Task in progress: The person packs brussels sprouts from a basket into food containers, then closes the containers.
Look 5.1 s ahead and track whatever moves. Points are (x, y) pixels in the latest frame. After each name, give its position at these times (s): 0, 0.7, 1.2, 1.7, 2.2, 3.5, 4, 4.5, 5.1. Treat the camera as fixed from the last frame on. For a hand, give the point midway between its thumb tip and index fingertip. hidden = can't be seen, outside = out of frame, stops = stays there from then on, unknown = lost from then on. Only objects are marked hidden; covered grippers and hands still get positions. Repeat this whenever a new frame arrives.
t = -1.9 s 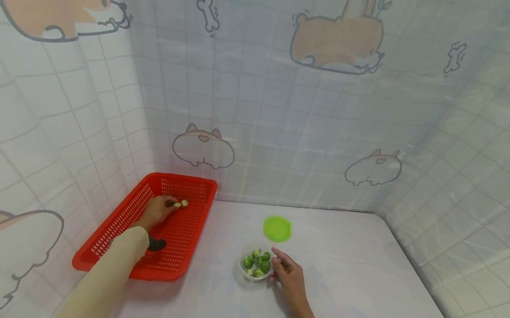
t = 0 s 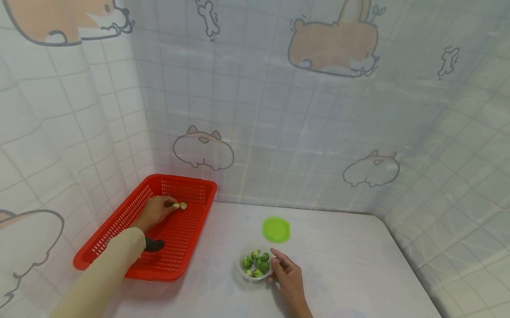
pale green brussels sprout: (176, 205) (179, 204) (188, 203) (196, 200) (209, 205) (222, 225) (227, 230) (233, 235) (245, 246)
left hand: (168, 208) (170, 206) (180, 206) (189, 203) (202, 208) (214, 229) (220, 233) (226, 237) (239, 249)

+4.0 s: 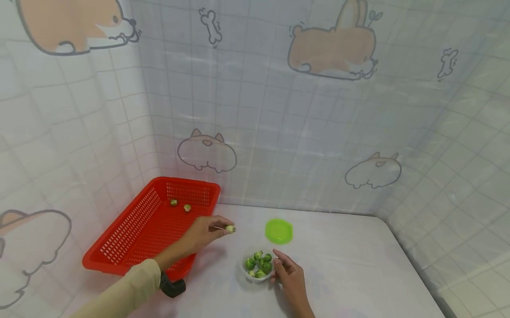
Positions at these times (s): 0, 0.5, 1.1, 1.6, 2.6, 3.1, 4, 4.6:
pale green brussels sprout: (230, 229) (236, 234) (247, 245) (253, 258) (258, 272) (259, 273) (260, 274) (255, 272)
left hand: (223, 231) (229, 235) (242, 247) (248, 261) (253, 277) (253, 278) (253, 280) (247, 267)

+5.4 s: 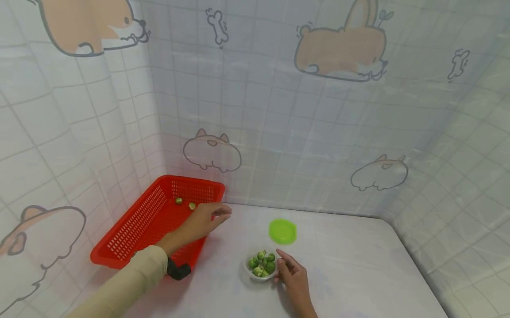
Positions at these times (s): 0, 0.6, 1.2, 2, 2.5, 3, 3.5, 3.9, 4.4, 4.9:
left hand: (223, 218) (201, 205) (190, 204) (184, 204) (184, 205) (186, 208) (187, 209) (190, 208) stops

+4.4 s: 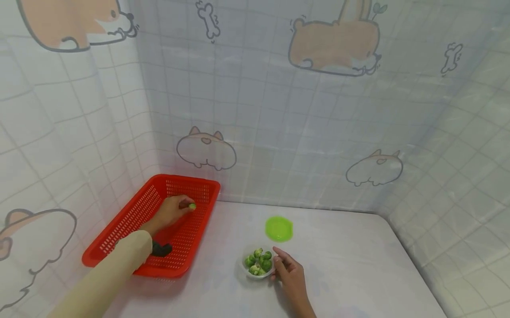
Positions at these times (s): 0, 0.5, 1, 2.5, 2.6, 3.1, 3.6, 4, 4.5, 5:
green brussels sprout: (192, 207) (195, 205) (197, 205) (226, 211) (227, 213) (234, 221) (242, 234) (252, 244) (257, 253) (259, 256)
left hand: (185, 208) (187, 207) (190, 207) (218, 214) (220, 216) (227, 224) (236, 237) (246, 249) (252, 257) (254, 259)

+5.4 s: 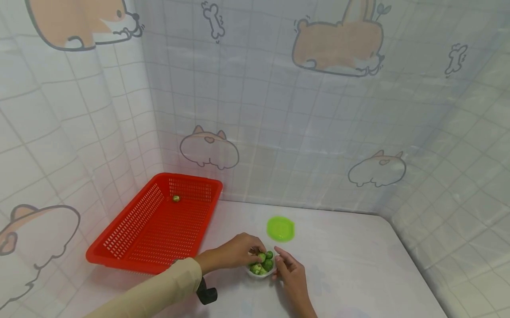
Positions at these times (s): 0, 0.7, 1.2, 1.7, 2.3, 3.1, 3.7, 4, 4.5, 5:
left hand: (258, 261) (257, 261) (253, 248) (236, 232) (220, 217) (201, 204) (186, 196) (179, 195) (173, 195) (169, 196)

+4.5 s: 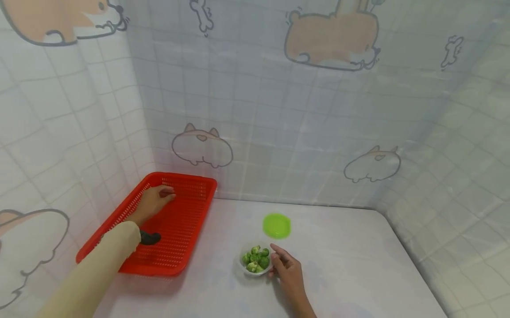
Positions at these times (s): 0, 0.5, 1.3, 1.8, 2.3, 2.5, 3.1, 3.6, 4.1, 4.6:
small brussels sprout: (169, 198) (169, 198) (169, 198) (170, 197) (170, 197) (172, 197) (173, 199) (173, 198) (178, 197) (185, 200)
left hand: (165, 194) (161, 196) (162, 195) (160, 198) (161, 199) (164, 199) (165, 200) (164, 199) (169, 198) (177, 201)

